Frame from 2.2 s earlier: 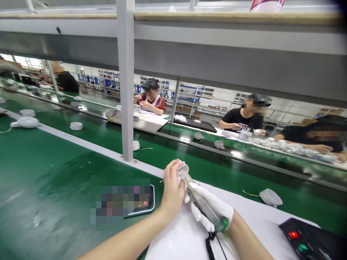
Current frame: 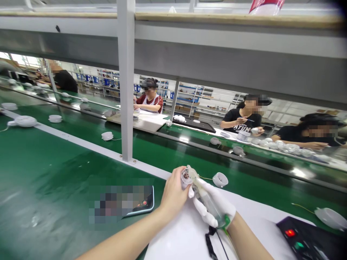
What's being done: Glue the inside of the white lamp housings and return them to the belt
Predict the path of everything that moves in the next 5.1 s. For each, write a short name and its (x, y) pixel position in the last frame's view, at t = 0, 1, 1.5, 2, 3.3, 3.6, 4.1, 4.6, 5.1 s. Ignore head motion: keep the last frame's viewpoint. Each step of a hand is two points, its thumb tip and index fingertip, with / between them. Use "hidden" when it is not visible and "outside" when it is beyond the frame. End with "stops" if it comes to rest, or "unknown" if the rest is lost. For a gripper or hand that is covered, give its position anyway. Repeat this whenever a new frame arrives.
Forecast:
glue dispensing gun: (208, 199) (209, 188) (215, 183) (212, 186) (212, 192) (212, 193) (212, 192) (213, 192) (213, 190)
white round lamp housing: (187, 176) (190, 175) (122, 143) stops
white round lamp housing: (220, 180) (205, 171) (197, 167) (190, 165) (197, 165) (198, 165) (198, 165) (193, 163) (185, 162)
left hand: (189, 185)/(187, 169) (190, 182)/(188, 169) (191, 173)/(195, 164) (189, 175)/(189, 164) (191, 170)/(196, 159) (191, 169)/(196, 159) (190, 170)/(196, 159) (190, 169)/(189, 159) (195, 176)/(197, 165)
right hand: (194, 187)/(189, 197) (206, 174)/(198, 189) (205, 178)/(199, 185) (201, 179)/(196, 186) (199, 182)/(196, 190) (199, 181)/(196, 190) (199, 180)/(195, 189) (200, 180)/(197, 187) (201, 178)/(197, 186)

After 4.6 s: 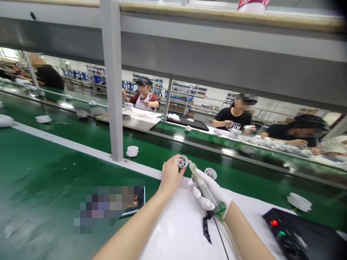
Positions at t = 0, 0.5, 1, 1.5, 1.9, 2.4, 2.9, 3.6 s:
white round lamp housing: (183, 162) (141, 150) (87, 136) stops
white round lamp housing: (210, 174) (210, 174) (210, 174) (187, 168) (188, 169) (188, 169) (189, 169) (188, 162)
left hand: (182, 168)/(181, 158) (187, 175)/(189, 163) (188, 179)/(191, 171) (186, 173)/(186, 171) (187, 174)/(187, 172) (186, 175)/(188, 169) (187, 175)/(189, 168) (183, 167)/(187, 156)

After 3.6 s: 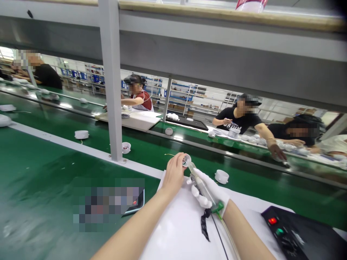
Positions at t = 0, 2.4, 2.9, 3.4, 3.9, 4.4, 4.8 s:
white round lamp housing: (186, 160) (187, 162) (188, 162) (188, 162) (188, 162) (187, 165) (179, 166)
left hand: (182, 167)/(186, 156) (184, 167)/(189, 157) (184, 167)/(189, 157) (184, 167)/(189, 157) (183, 167)/(189, 158) (184, 171)/(186, 161) (176, 160)/(174, 145)

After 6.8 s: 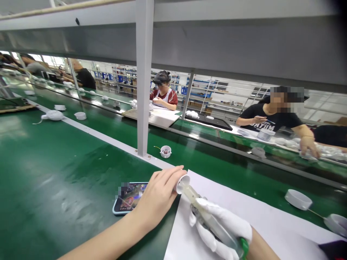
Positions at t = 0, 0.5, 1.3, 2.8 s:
glue dispensing gun: (210, 220) (209, 219) (239, 193) (246, 190)
white round lamp housing: (183, 184) (183, 184) (210, 210) (254, 171)
left hand: (172, 186)/(186, 176) (171, 185)/(186, 175) (208, 213)/(206, 191) (227, 172)/(228, 171)
right hand: (197, 200)/(190, 226) (194, 203)/(191, 227) (231, 178)/(223, 190) (243, 171)/(233, 179)

